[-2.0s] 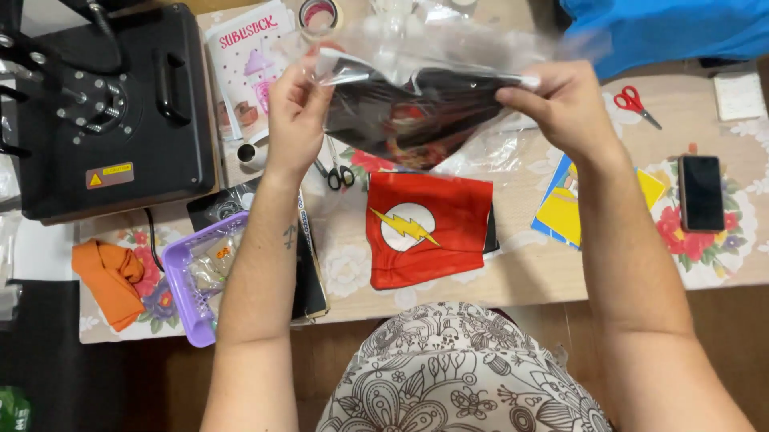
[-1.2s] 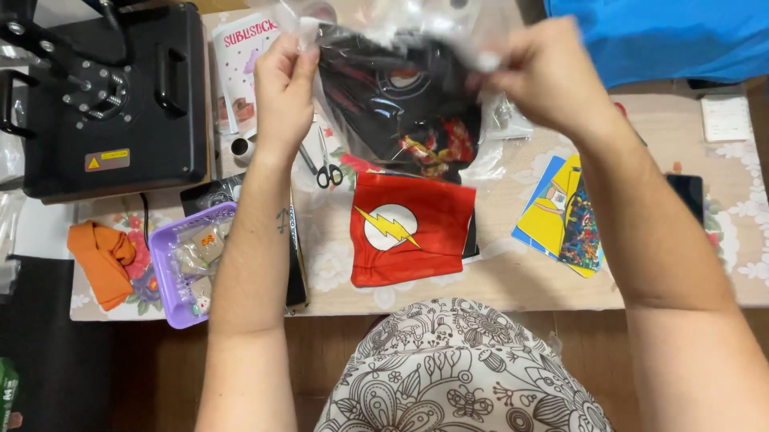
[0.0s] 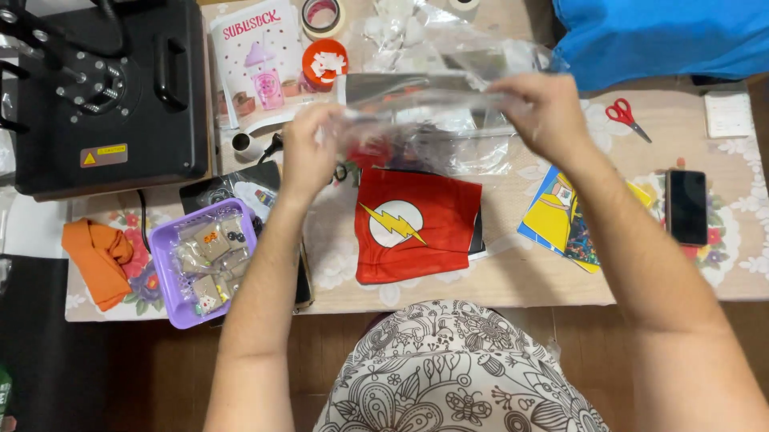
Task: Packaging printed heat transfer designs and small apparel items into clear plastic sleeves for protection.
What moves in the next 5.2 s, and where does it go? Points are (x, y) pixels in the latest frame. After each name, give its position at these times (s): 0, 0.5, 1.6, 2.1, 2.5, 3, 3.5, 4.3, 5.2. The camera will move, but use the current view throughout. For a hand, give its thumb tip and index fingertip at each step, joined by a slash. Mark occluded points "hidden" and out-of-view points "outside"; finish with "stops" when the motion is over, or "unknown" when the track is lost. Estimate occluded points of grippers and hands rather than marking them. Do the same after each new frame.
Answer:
black printed fabric in clear plastic sleeve: (418, 120) (424, 180) (430, 178) (435, 180) (437, 183) (434, 182) (432, 184) (429, 185) (419, 190)
left hand: (345, 114)/(354, 110) (409, 254)/(409, 240) (434, 254)/(412, 231) (415, 254)/(402, 259) (427, 253)/(407, 243) (415, 274)/(411, 283) (450, 269)/(436, 259) (433, 260)/(429, 258) (386, 227)/(386, 232)
right hand: (491, 101)/(484, 90) (482, 242)/(477, 227) (469, 238)/(470, 235) (485, 234)/(488, 226) (503, 231)/(503, 217) (510, 230)/(518, 233) (497, 230)/(496, 263) (500, 242)/(506, 259) (392, 255)/(398, 237)

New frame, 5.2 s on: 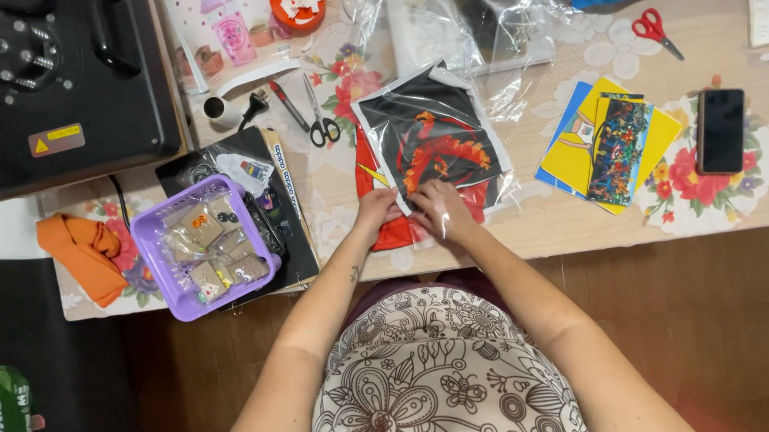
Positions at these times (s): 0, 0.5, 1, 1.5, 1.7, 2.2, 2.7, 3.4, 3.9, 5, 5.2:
black printed fabric in clear plastic sleeve: (430, 142) (422, 156) (414, 171) (416, 166) (416, 166) (420, 162) (430, 178) stops
left hand: (396, 188)/(396, 192) (405, 205)/(399, 201) (413, 229)/(406, 222) (417, 225)/(410, 219) (417, 226)/(411, 220) (414, 227)/(407, 230) (387, 116)/(384, 103) (397, 113)/(394, 115) (400, 109)/(398, 112) (392, 110)/(398, 110) (391, 109)/(396, 106)
right hand: (407, 218)/(411, 197) (423, 195)/(428, 171) (417, 156)/(409, 132) (392, 129)/(395, 110) (395, 122)/(395, 105) (384, 122)/(408, 89) (387, 165)/(396, 137) (377, 146)/(409, 103) (380, 176)/(393, 123) (377, 156)/(394, 121) (378, 154)/(391, 121)

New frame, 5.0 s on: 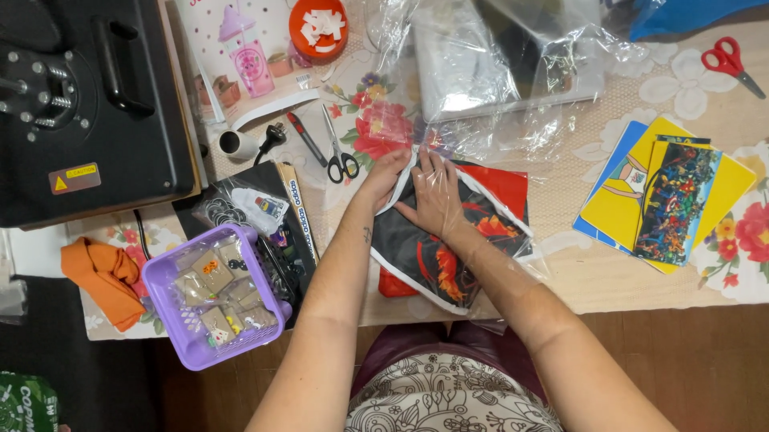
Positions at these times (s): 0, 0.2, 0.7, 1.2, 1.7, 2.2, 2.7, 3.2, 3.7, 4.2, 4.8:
black printed fabric in clear plastic sleeve: (447, 230) (447, 229) (444, 228) (448, 216) (446, 212) (448, 215) (448, 216) (450, 219) (457, 201) stops
left hand: (411, 151)/(418, 149) (410, 150)/(417, 145) (407, 141)/(415, 142) (424, 216)/(402, 184) (426, 216)/(398, 183) (361, 206)/(357, 190) (413, 221)/(403, 192) (442, 226)/(424, 189) (468, 228)/(458, 184) (490, 266)/(485, 220) (495, 266)/(487, 219)
right hand: (392, 203)/(412, 168) (394, 202)/(409, 169) (397, 199)/(411, 161) (419, 181)/(443, 147) (419, 171)/(425, 137) (404, 215)/(386, 182) (420, 209)/(427, 173) (501, 265)/(526, 225) (509, 223)/(519, 191) (496, 270)/(502, 279) (507, 266)/(506, 266)

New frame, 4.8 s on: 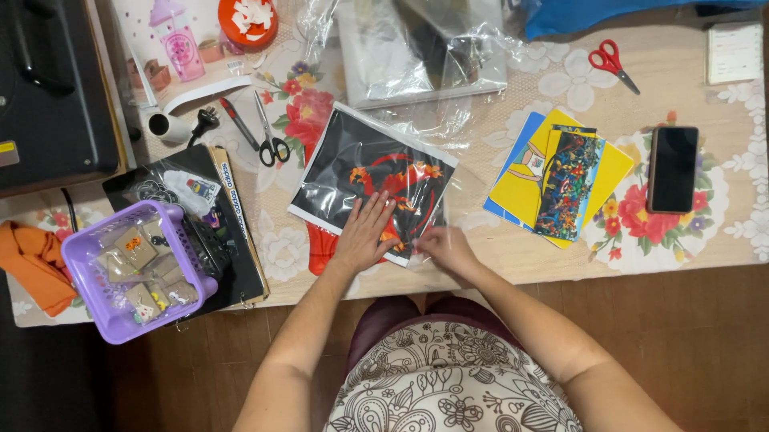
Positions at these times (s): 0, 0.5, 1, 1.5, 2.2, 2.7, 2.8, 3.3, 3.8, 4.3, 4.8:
left hand: (403, 243)/(396, 200) (424, 182)/(420, 148) (424, 181)/(420, 147) (424, 181)/(420, 147) (425, 183)/(421, 148) (426, 187)/(420, 149) (424, 206)/(420, 168) (396, 263)/(393, 223) (306, 211)/(300, 209) (286, 150)/(271, 139) (333, 265)/(325, 266)
right hand: (416, 244)/(418, 244) (449, 168)/(452, 169) (441, 173)/(445, 176) (428, 193)/(433, 194) (422, 211)/(431, 211) (426, 215)/(433, 224) (427, 211)/(436, 217) (472, 197)/(466, 185) (434, 160)/(445, 152) (434, 209)/(439, 212) (423, 239)/(427, 228)

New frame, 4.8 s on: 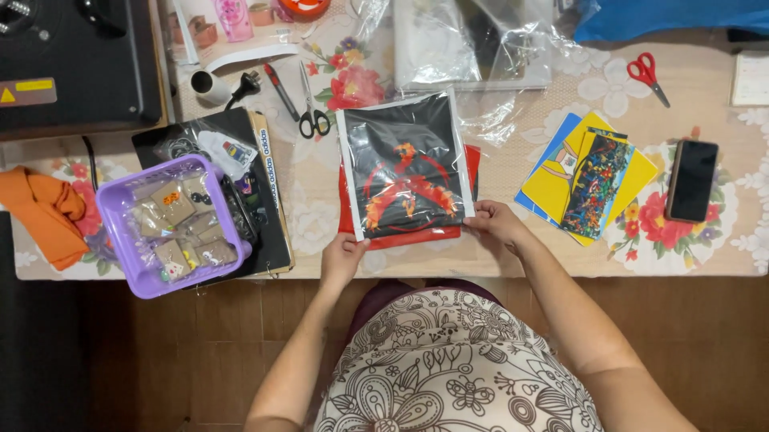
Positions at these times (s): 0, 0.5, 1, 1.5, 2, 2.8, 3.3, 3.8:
black printed fabric in clear plastic sleeve: (404, 164) (403, 170) (408, 171) (406, 170) (404, 170) (417, 128) (416, 97) (415, 45)
left hand: (368, 239)/(356, 241) (369, 252)/(367, 247) (362, 241)/(360, 233) (355, 241)/(356, 233) (352, 234)/(350, 229) (309, 124)/(318, 116) unknown
right hand: (461, 221)/(463, 212) (460, 234)/(462, 224) (470, 228)/(470, 218) (472, 219)/(468, 210) (462, 216)/(471, 216) (513, 94)/(510, 84) unknown

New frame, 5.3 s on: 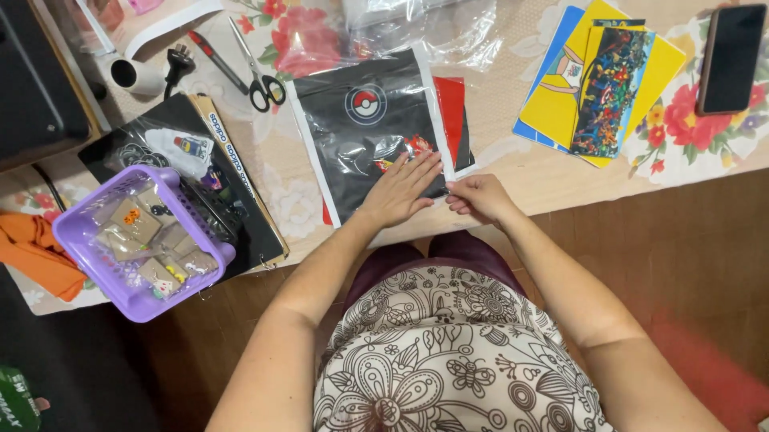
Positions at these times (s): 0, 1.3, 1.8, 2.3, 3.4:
left hand: (436, 207)/(443, 165) (376, 164)/(356, 132) (341, 135)/(303, 107) (316, 98)/(286, 76) (291, 86)/(288, 78)
right hand: (446, 185)/(449, 196) (413, 153)/(411, 119) (384, 119)/(397, 73) (407, 69)/(424, 34) (418, 47)/(415, 47)

